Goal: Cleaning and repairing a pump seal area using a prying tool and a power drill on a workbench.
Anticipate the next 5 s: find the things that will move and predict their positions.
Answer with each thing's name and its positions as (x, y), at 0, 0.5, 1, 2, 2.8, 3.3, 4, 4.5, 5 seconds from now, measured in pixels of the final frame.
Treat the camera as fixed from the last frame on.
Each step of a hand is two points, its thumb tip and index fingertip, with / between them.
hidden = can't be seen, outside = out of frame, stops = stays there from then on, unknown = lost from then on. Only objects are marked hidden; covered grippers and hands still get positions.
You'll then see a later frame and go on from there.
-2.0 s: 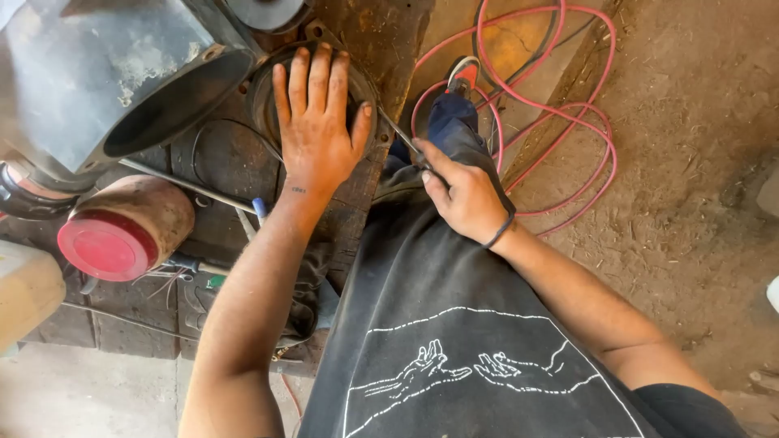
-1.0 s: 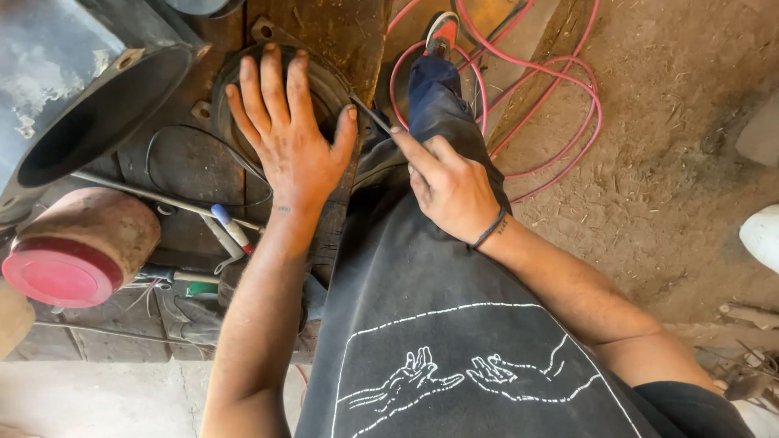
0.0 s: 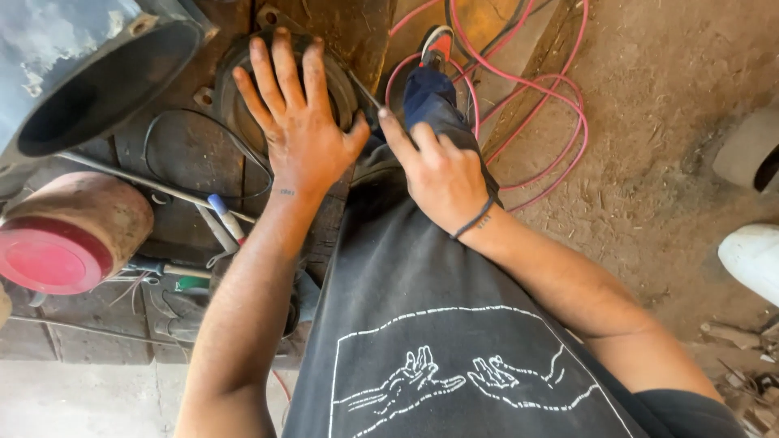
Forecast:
round metal pump seal plate: (286, 94) (288, 99) (289, 100) (296, 120) (286, 133) (288, 148) (281, 157) stops
thin metal prying tool: (383, 112) (368, 99) (386, 120) (394, 157) (389, 147) (398, 161) (371, 149) (374, 159) (363, 141)
left hand: (367, 111)/(316, 41) (370, 103)/(314, 43) (363, 116)/(316, 46) (344, 98)/(304, 48) (351, 119)/(287, 67) (338, 124)/(258, 94) (352, 162)/(310, 91) (350, 143)/(307, 91) (329, 133)/(298, 85)
right hand: (416, 146)/(384, 111) (405, 128)/(368, 96) (417, 148)/(386, 120) (427, 185)/(396, 159) (422, 174)/(390, 148) (416, 189)/(404, 161) (393, 184)/(373, 147) (399, 194)/(374, 159) (390, 179)/(362, 142)

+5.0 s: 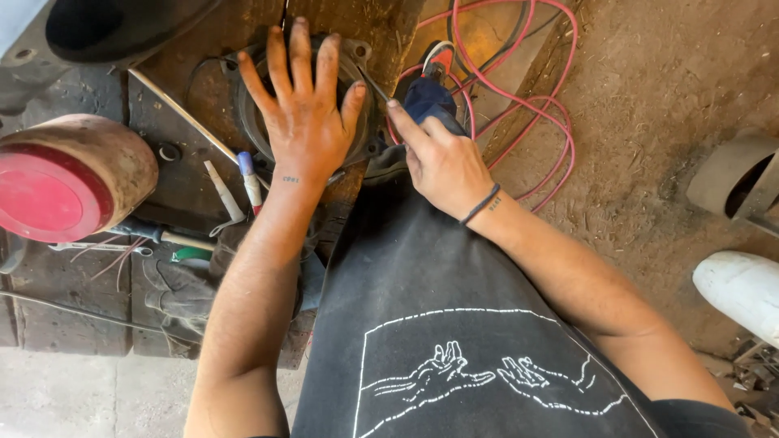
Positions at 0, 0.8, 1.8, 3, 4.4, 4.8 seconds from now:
round metal pump seal plate: (304, 106) (302, 105) (303, 95) (303, 91) (304, 88) (305, 108)
thin metal prying tool: (391, 103) (384, 93) (397, 101) (398, 102) (400, 130) (398, 108)
left hand: (365, 80)/(334, 32) (362, 78)/(331, 36) (354, 51)/(311, 19) (354, 47)/(310, 14) (355, 45)/(309, 9) (359, 106)/(293, 24)
right hand: (415, 147)/(391, 103) (414, 135)/(385, 90) (425, 144)/(397, 99) (421, 147)/(400, 100) (418, 174)/(400, 126) (421, 149)/(400, 106)

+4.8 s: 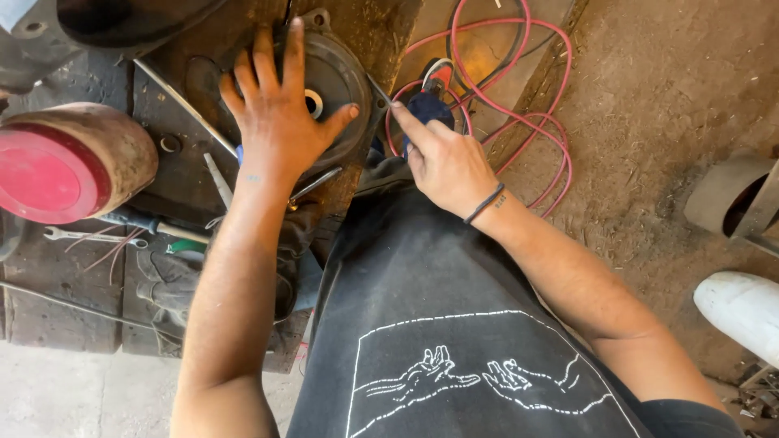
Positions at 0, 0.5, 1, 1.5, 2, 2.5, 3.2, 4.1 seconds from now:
round metal pump seal plate: (304, 103) (303, 96) (301, 98) (297, 86) (299, 83) (299, 83) (297, 84) (290, 86)
thin metal prying tool: (394, 106) (392, 107) (390, 99) (395, 113) (396, 117) (387, 89) (391, 89) (370, 27)
left hand: (356, 105)/(295, 22) (361, 103)/(296, 21) (363, 103)/(297, 26) (362, 87)/(286, 19) (362, 76)/(278, 12) (362, 77)/(279, 15) (361, 78)/(280, 16) (354, 85)/(282, 17)
right hand: (416, 147)/(396, 104) (412, 151)/(393, 105) (413, 143)/(389, 96) (416, 154)/(398, 111) (414, 156)/(399, 114) (405, 132)/(388, 87) (410, 131)/(391, 86) (393, 48)/(361, 20)

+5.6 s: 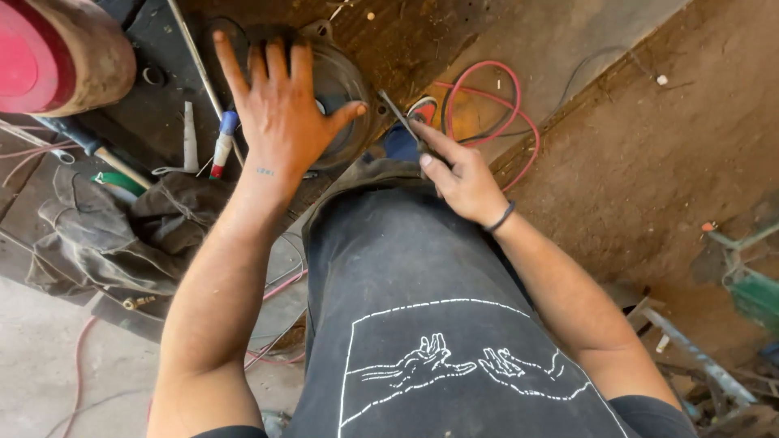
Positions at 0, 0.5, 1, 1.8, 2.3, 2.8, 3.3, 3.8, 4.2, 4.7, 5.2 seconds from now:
round metal pump seal plate: (304, 103) (313, 98) (311, 99) (298, 75) (297, 66) (296, 67) (288, 60) (290, 63) (286, 62) (286, 64) (284, 68)
thin metal prying tool: (409, 127) (391, 138) (393, 149) (383, 136) (385, 131) (382, 114) (377, 125) (379, 110) (376, 127) (369, 123) (371, 90)
left hand: (373, 106)/(297, 39) (365, 103)/(358, 54) (365, 101)/(358, 59) (357, 86)/(352, 46) (358, 60)/(347, 23) (359, 58)/(348, 22) (350, 45)/(336, 9) (351, 46)/(339, 9) (349, 46)/(336, 11) (350, 46)/(336, 10) (349, 45)/(338, 0)
right hand: (424, 158)/(415, 124) (395, 165)/(392, 133) (401, 176)/(397, 146) (391, 171)/(385, 135) (393, 161)/(389, 129) (387, 144)/(385, 109) (382, 159)/(379, 121) (383, 139)/(382, 105) (383, 164)/(379, 123) (372, 161)/(374, 120) (373, 132)/(374, 87)

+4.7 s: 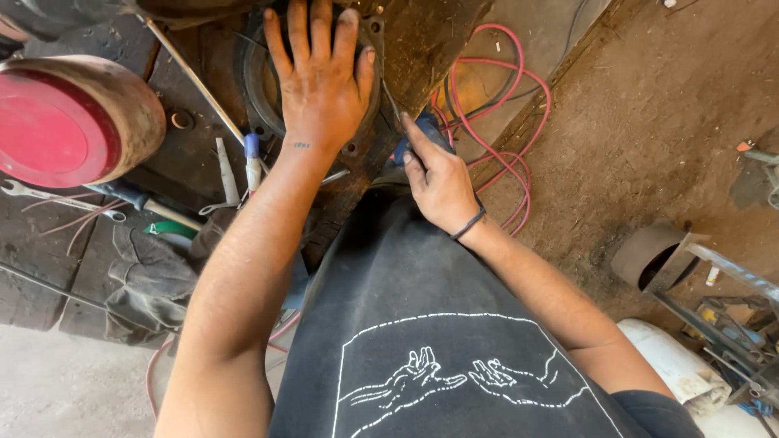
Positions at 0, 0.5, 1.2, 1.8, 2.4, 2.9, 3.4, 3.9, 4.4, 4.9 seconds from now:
thin metal prying tool: (400, 119) (395, 86) (401, 103) (393, 83) (398, 95) (399, 97) (409, 130) (416, 135) (413, 118) (415, 109)
right hand: (410, 157)/(405, 115) (403, 128)/(398, 82) (404, 130)/(404, 95) (404, 124)/(396, 79) (406, 128)/(402, 88) (412, 133)/(403, 91) (412, 150)/(409, 118) (428, 135)/(416, 118) (424, 126)/(409, 101) (424, 113)/(410, 88)

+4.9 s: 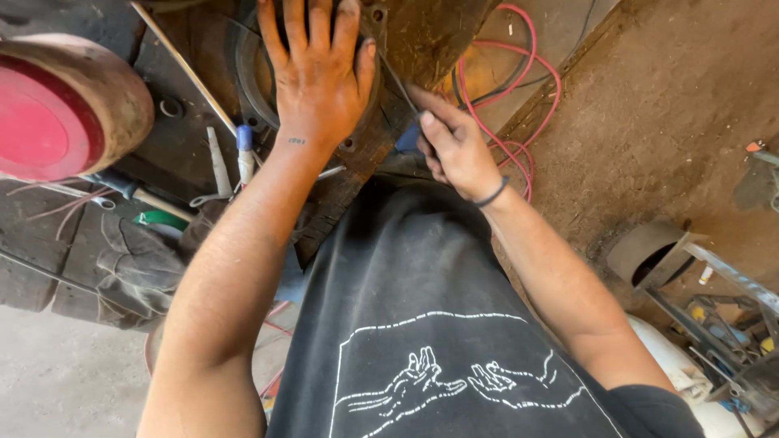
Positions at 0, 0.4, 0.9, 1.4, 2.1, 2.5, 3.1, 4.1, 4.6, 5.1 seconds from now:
round metal pump seal plate: (308, 73) (309, 74) (311, 74) (308, 78) (325, 65) (349, 65) (350, 58) (343, 72) (339, 75) (337, 76)
thin metal prying tool: (415, 109) (416, 116) (418, 98) (427, 97) (428, 151) (425, 164) (425, 151) (419, 105) (418, 99) (419, 95)
left hand: (371, 38)/outside (373, 37)/(353, 1) (372, 41)/(354, 1) (371, 41)/(354, 3) (378, 129)/(360, 23) (402, 103)/(402, 27) (414, 60)/outside (402, 56)/(356, 0) stops
right hand: (424, 115)/(411, 86) (428, 125)/(415, 99) (426, 100)/(412, 74) (437, 100)/(420, 77) (439, 177)/(430, 141) (431, 181)/(420, 148) (430, 169)/(422, 137) (421, 143)/(422, 101) (419, 137)/(422, 97) (423, 134)/(423, 91)

